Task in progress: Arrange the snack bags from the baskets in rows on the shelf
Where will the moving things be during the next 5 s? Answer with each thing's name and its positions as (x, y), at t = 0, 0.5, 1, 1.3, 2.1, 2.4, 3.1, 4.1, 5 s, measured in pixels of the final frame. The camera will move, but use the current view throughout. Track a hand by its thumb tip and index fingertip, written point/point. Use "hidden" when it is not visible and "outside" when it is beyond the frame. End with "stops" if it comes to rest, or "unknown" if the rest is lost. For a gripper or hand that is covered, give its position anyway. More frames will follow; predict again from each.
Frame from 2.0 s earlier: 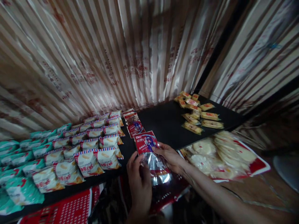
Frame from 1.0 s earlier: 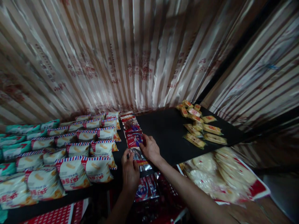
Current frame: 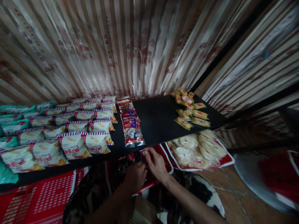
red and silver snack packet: hidden (138, 160) (140, 162) (144, 162) (159, 197) (160, 198) (137, 138) (134, 137) (132, 135)
left hand: (144, 168)/(146, 169) (130, 165)/(130, 155) (132, 166)/(134, 159) (140, 166)/(140, 156) (150, 183)/(146, 180) (152, 184)/(148, 175) (131, 143)/(128, 132) (132, 142)/(133, 133) (138, 144)/(135, 135)
right hand: (146, 152)/(143, 152) (141, 166)/(142, 166) (142, 163)/(144, 162) (144, 163)/(144, 161) (169, 179)/(161, 171) (169, 197)/(162, 179) (142, 137)/(141, 129) (141, 135)/(140, 129) (138, 125)/(138, 120)

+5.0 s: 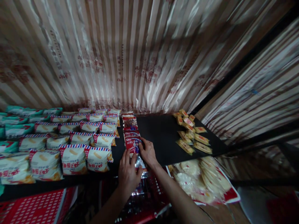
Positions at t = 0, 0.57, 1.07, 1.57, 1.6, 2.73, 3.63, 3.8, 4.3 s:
red and silver snack packet: hidden hidden hidden hidden hidden outside (160, 179) (152, 155) (135, 123)
left hand: (139, 165)/(137, 155) (146, 196)/(149, 197) (139, 200)/(139, 196) (139, 198)/(140, 195) (139, 198)/(140, 196) outside (156, 185)/(148, 180) (148, 166)/(143, 160) (134, 138)/(135, 133)
right hand: (140, 143)/(140, 138) (154, 179)/(152, 181) (142, 184)/(141, 183) (143, 180)/(140, 182) (143, 180)/(140, 182) unknown

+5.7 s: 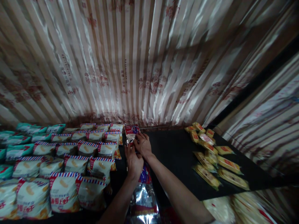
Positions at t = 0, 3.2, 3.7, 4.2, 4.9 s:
red and silver snack packet: (133, 137) (132, 130) stops
red and silver snack packet: hidden outside outside outside (158, 221)
left hand: (135, 156)/(134, 145) outside outside outside (142, 210)/(140, 191)
right hand: (135, 140)/(135, 136) outside outside outside (161, 198)/(155, 180)

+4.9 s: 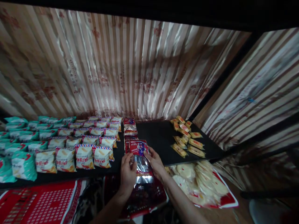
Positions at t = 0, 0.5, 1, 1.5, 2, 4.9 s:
red and silver snack packet: (141, 161) (134, 131) (131, 133) stops
left hand: (134, 162)/(133, 154) (130, 135)/(129, 131) (129, 137)/(128, 133) (129, 137)/(128, 133) (129, 146)/(132, 142) (120, 194)/(122, 194)
right hand: (144, 150)/(142, 147) (137, 129)/(137, 126) (136, 132)/(136, 129) (135, 133)/(134, 129) (141, 137)/(141, 134) (138, 198)/(136, 188)

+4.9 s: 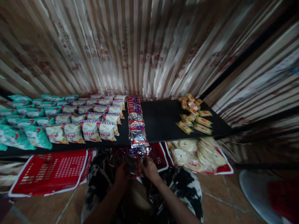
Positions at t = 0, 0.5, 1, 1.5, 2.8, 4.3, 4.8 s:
red and silver snack packet: (134, 166) (135, 178) (148, 159) (144, 136) (137, 123) stops
left hand: (126, 161)/(128, 162) (133, 177)/(132, 172) (144, 167)/(139, 159) (142, 137)/(140, 133) (134, 128)/(133, 123) unknown
right hand: (142, 165)/(141, 157) (134, 186)/(127, 172) (150, 158)/(144, 155) (149, 132)/(151, 125) (142, 124)/(142, 119) (138, 160)/(137, 156) (139, 162)/(134, 160)

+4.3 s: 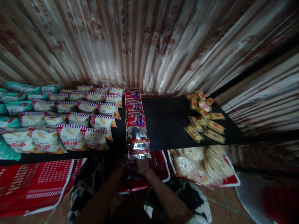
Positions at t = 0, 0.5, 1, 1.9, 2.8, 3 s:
red and silver snack packet: hidden (132, 175) (138, 188) (154, 156) (138, 136) (138, 137)
right hand: (135, 168)/(134, 162) (137, 175)/(131, 171) (145, 198)/(138, 189) unknown

